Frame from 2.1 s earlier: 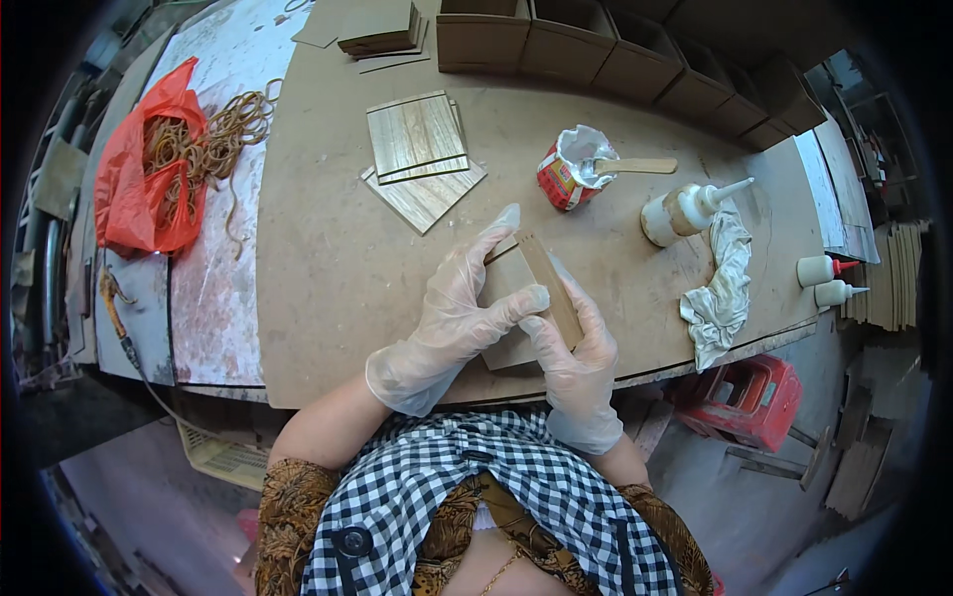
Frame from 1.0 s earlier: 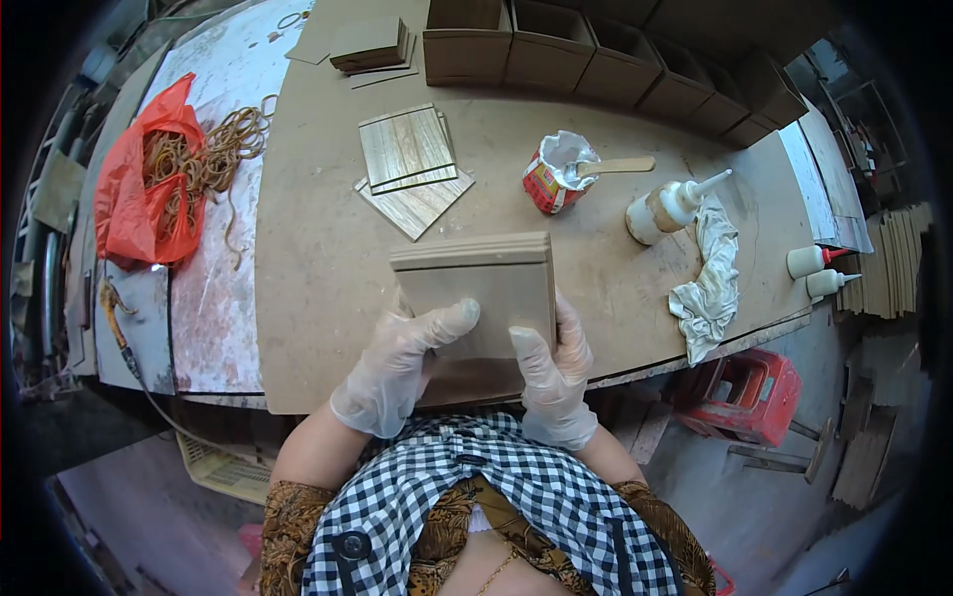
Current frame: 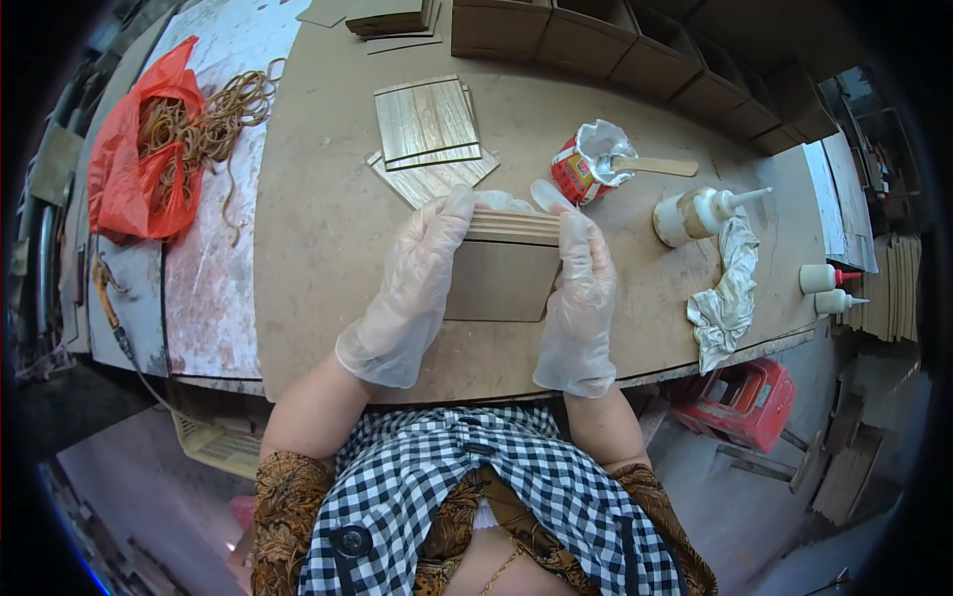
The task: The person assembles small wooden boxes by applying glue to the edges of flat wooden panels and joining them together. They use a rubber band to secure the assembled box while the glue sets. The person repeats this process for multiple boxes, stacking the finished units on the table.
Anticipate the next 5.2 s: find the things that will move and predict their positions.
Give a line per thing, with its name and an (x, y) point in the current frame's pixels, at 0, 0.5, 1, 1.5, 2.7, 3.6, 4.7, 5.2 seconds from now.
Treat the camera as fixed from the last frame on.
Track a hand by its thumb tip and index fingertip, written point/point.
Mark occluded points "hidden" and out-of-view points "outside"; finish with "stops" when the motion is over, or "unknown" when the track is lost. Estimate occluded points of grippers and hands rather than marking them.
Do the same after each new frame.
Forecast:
left hand: (467, 195)/(502, 206) (467, 190)/(483, 179) (465, 199)/(472, 181) (472, 214)/(451, 180) (460, 205)/(460, 182) (459, 205)/(457, 182) (468, 203)/(468, 173) (471, 217)/(454, 187)
right hand: (573, 223)/(549, 201) (558, 214)/(541, 195) (551, 219)/(543, 197) (544, 234)/(555, 195) (542, 239)/(556, 196) (555, 223)/(545, 199) (558, 220)/(548, 198) (555, 213)/(547, 195)

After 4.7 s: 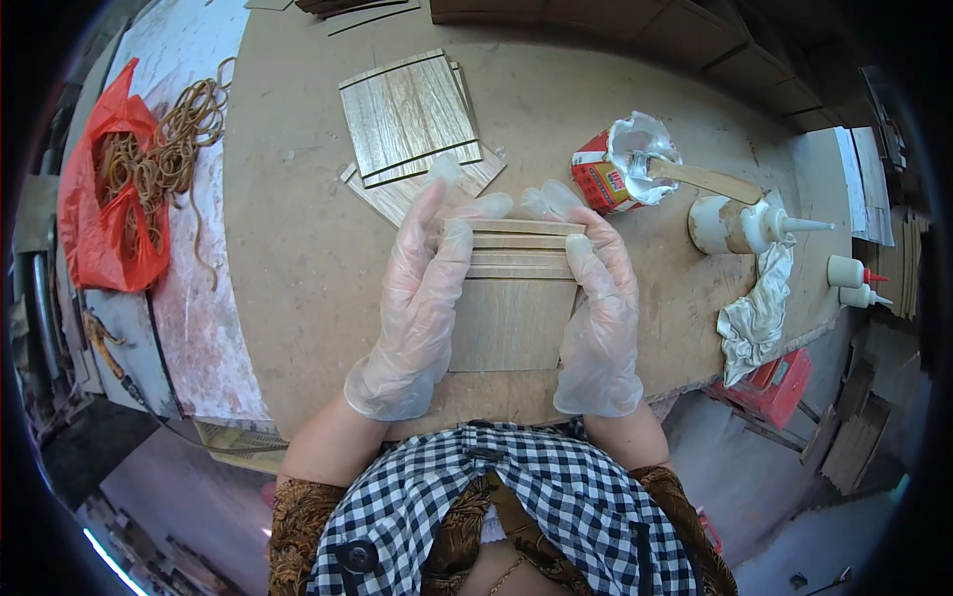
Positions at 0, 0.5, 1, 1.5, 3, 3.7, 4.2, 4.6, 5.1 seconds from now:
stack of grooved wooden panels: (511, 297) (510, 298) (514, 300) (512, 299) (489, 319) (490, 324) (497, 319) stops
large white glue bottle: (733, 225) (733, 225) (733, 225) (733, 225) (738, 205) (797, 290) (626, 314) (577, 314) (566, 304)
left hand: (468, 235)/(467, 183) (474, 249)/(450, 197) (481, 256)/(456, 196) (481, 254)/(455, 191) (499, 405)/(536, 343) (504, 404)/(537, 343) (504, 405)/(529, 359) (507, 397)/(527, 355) (509, 396)/(529, 357)
right hand: (581, 243)/(568, 207) (577, 232)/(567, 203) (584, 235)/(574, 201) (583, 234)/(573, 204) (747, 231)/(714, 178) (825, 345)/(809, 244) (575, 361)/(639, 207) (538, 374)/(593, 227) (526, 357)/(571, 220)

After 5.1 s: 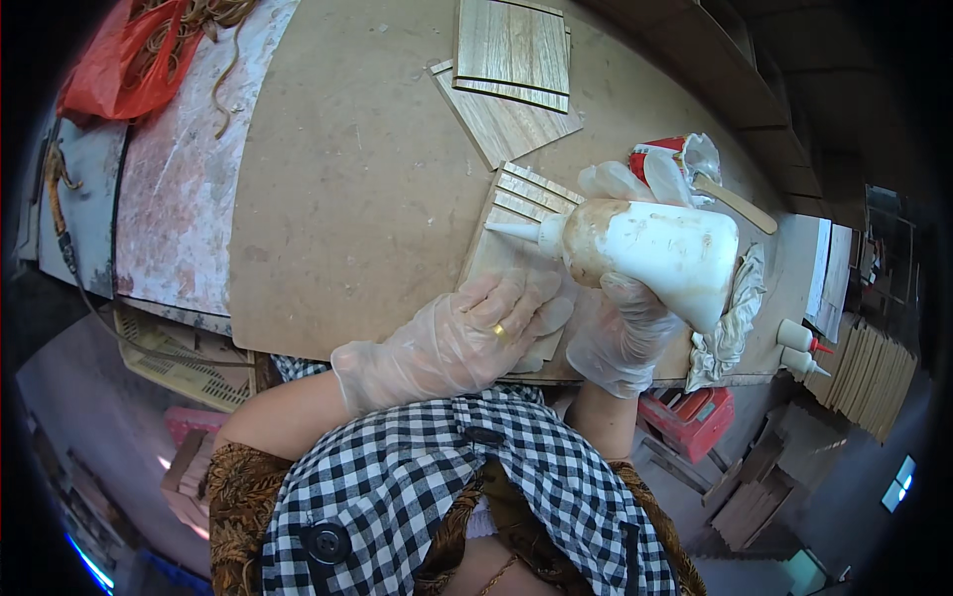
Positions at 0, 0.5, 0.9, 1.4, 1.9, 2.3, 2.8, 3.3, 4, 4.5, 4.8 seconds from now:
large white glue bottle: (643, 250) (645, 250) (646, 252) (654, 260) (674, 270) (688, 292) (714, 303) (702, 256) (653, 234) (688, 258) (715, 277)
left hand: (511, 345)/(548, 307) (513, 341)/(546, 307) (512, 343)/(548, 305) (504, 348)/(542, 307) (503, 353)/(542, 311) (499, 360)/(535, 317) (498, 358)/(538, 317) (501, 359)/(534, 321) (508, 355)/(529, 334) (503, 362)/(530, 328) (497, 360)/(535, 320)
right hand: (607, 284)/(649, 190) (609, 304)/(663, 193) (602, 290)/(655, 208) (626, 295)/(644, 219) (640, 301)/(672, 228) (665, 326)/(696, 251) (707, 330)/(705, 278) (701, 296)/(684, 225) (629, 259)/(659, 190) (683, 290)/(696, 236) (722, 289)/(722, 247)

